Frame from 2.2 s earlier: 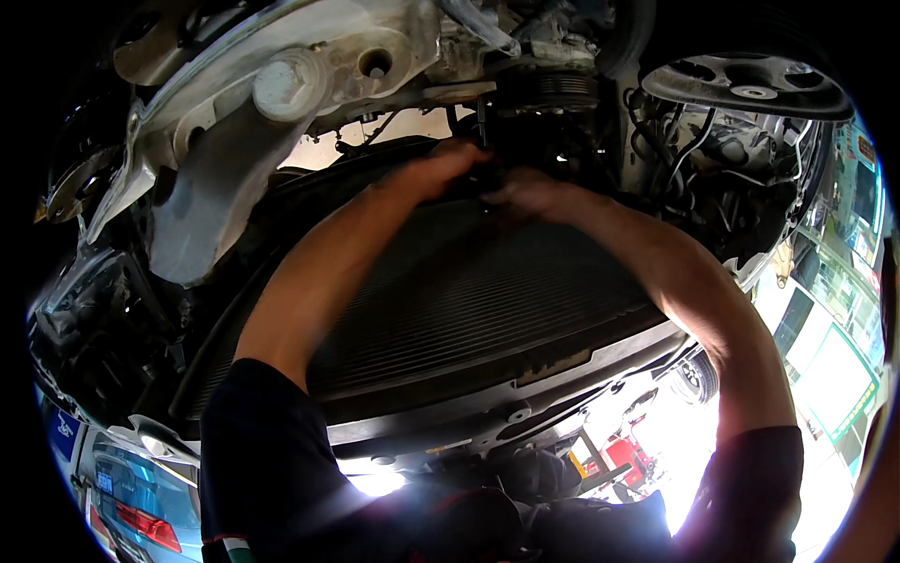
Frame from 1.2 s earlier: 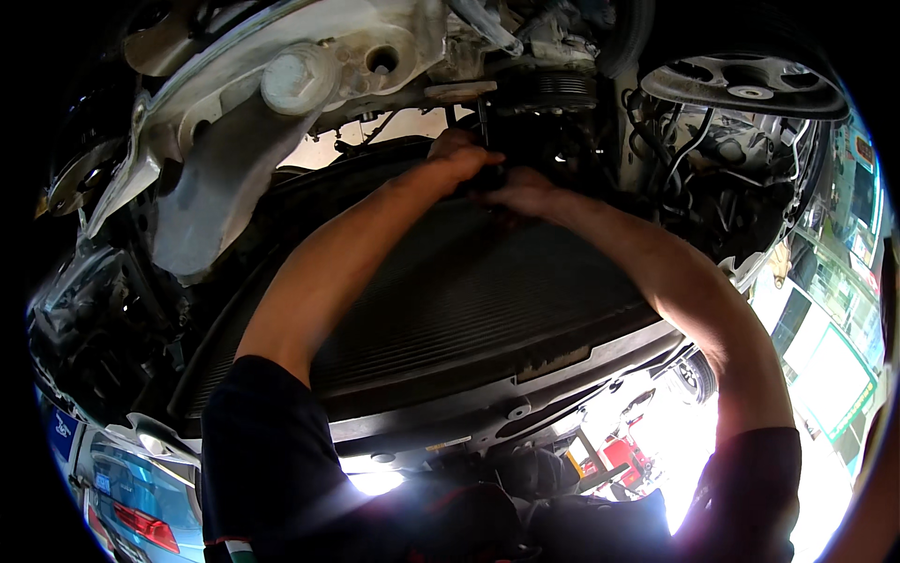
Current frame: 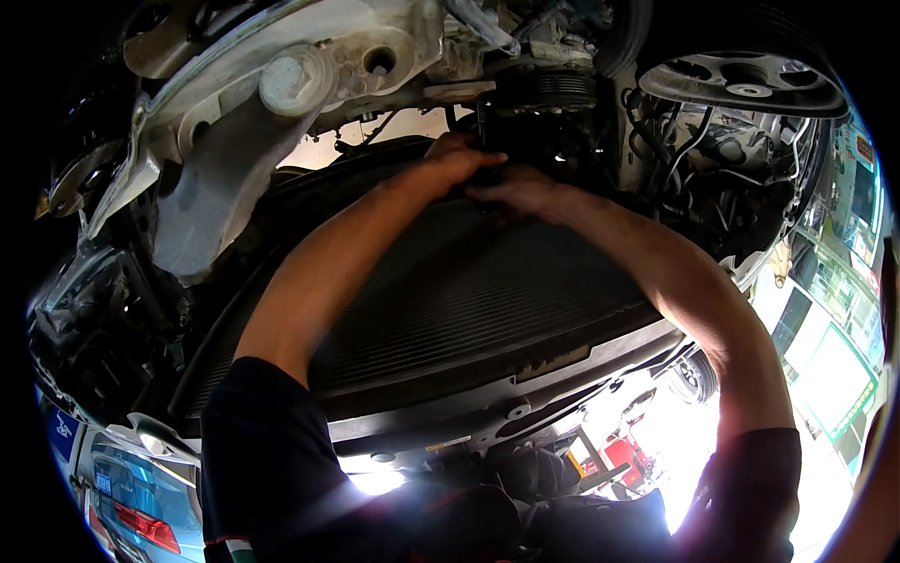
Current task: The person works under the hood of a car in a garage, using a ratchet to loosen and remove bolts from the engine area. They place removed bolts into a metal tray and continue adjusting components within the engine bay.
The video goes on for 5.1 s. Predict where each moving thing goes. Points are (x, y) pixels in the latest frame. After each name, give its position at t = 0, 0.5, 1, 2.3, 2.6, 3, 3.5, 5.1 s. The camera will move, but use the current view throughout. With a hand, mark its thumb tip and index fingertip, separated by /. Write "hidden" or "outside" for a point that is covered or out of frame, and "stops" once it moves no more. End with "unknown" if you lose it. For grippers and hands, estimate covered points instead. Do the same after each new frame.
black-handled socket driver: (484, 146) (481, 146) (442, 159) (387, 232) (376, 223) (366, 234) (363, 230) (298, 186)
left hand: (501, 154)/(487, 151) (494, 152)/(485, 148) (447, 194)/(436, 192) (381, 289)/(385, 247) (372, 285)/(377, 241) (366, 294)/(375, 247) (368, 282)/(368, 236) (285, 209)/(285, 190)
right hand: (472, 193)/(479, 192) (474, 190)/(480, 197) (487, 130)/(487, 139) (501, 90)/(494, 93) (491, 94)/(488, 107) (495, 94)/(492, 105) (496, 93)/(494, 103) (682, 364)/(678, 365)

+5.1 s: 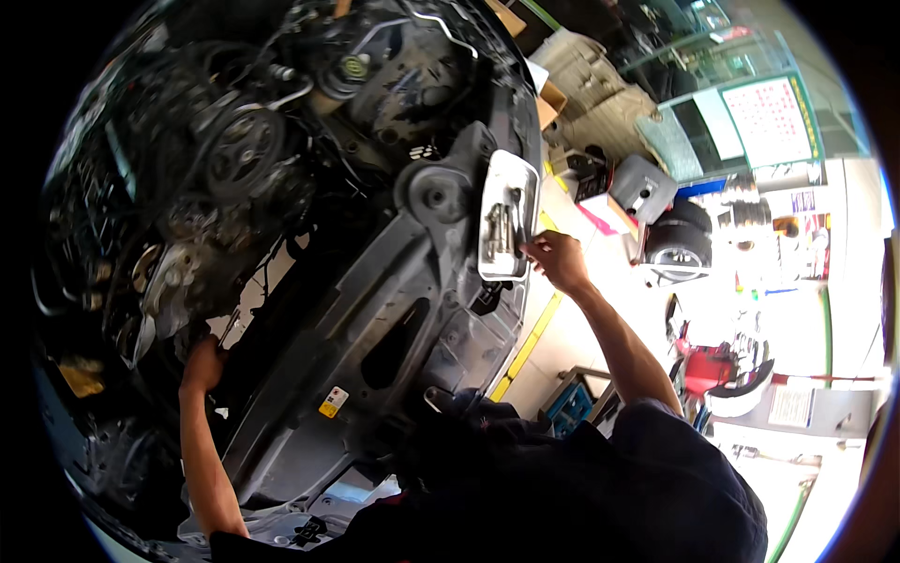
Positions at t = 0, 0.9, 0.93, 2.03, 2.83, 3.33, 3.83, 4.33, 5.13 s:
black-handled socket driver: (225, 335) (234, 306) (236, 307) (243, 304) stops
left hand: (225, 350)/(221, 341) (245, 325)/(237, 320) (249, 320)/(242, 315) (257, 301)/(252, 309) (258, 293)/(256, 297) (259, 295)/(260, 300) (260, 295)/(252, 301) stops
right hand: (527, 246)/(533, 250) (312, 295)/(311, 288) (289, 296)/(291, 289) (278, 316)/(281, 305) (266, 332)/(269, 325) (270, 328)/(273, 320) (269, 338)/(270, 324) (264, 341)/(269, 326) (266, 337)/(276, 330)

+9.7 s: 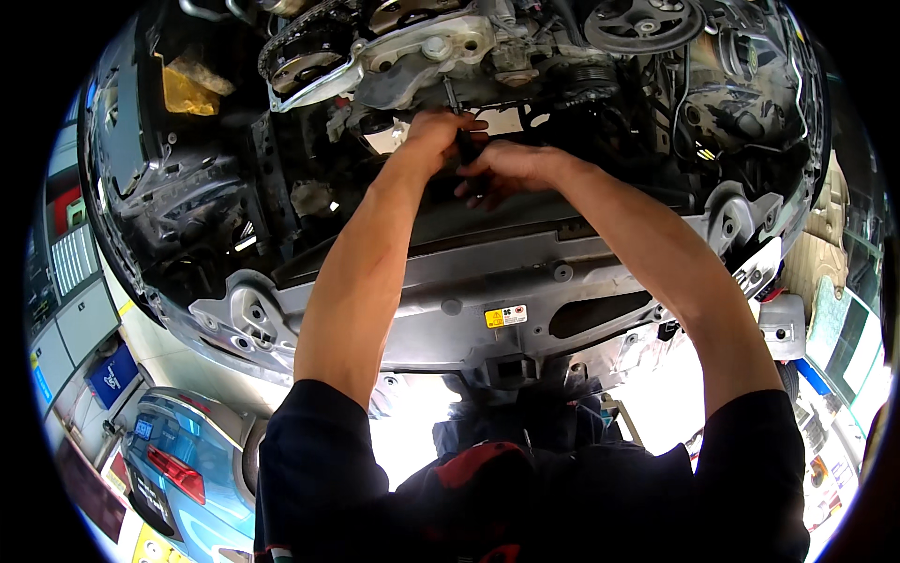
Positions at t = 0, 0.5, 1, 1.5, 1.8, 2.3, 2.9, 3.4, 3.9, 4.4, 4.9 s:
black-handled socket driver: (461, 134) (454, 137) (460, 152) (493, 140) (631, 304) (598, 391) (512, 156) (472, 150) stops
steel bolt: hidden hidden hidden hidden (559, 144) (726, 303) hidden hidden hidden hidden hidden
left hand: (468, 112)/(471, 116) (440, 84)/(456, 90) (441, 95)/(457, 102) (425, 102)/(442, 100) (565, 174)/(557, 166) (718, 319)/(718, 297) (489, 128)/(496, 134) (470, 120)/(470, 129) (473, 122)/(458, 128) (481, 141)/(468, 151) (473, 129)/(467, 143)
right hand: (450, 171)/(458, 177) (448, 175)/(460, 182) (454, 198)/(467, 198) (522, 181)/(541, 180) (647, 371)/(646, 349) (613, 423)/(606, 404) (532, 204)/(548, 199) (477, 180)/(497, 184) (464, 181)/(475, 171) (464, 188)/(464, 186) (470, 188)/(474, 191)

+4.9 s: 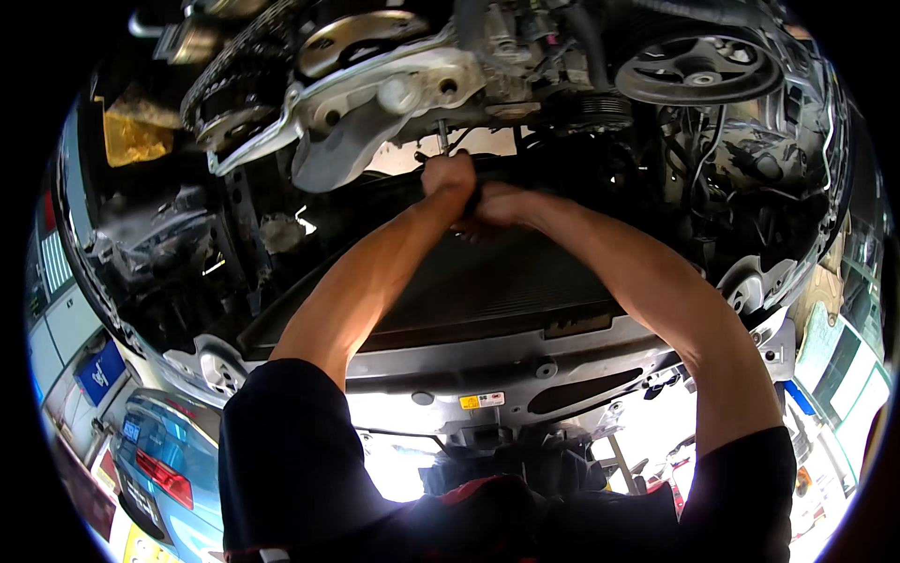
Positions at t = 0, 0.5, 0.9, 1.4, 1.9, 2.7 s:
black-handled socket driver: (450, 176) (456, 181) (449, 168) (428, 165) (420, 156) (432, 164)
left hand: (458, 155)/(451, 168) (457, 195)/(456, 171) (449, 229)/(446, 205) (425, 223)/(420, 208) (421, 219)/(419, 200) (432, 214)/(431, 206)
right hand: (451, 229)/(456, 229) (455, 229)/(459, 234) (490, 222)/(495, 206) (579, 391)/(590, 373) (604, 368)/(610, 358) (621, 363)/(623, 357)

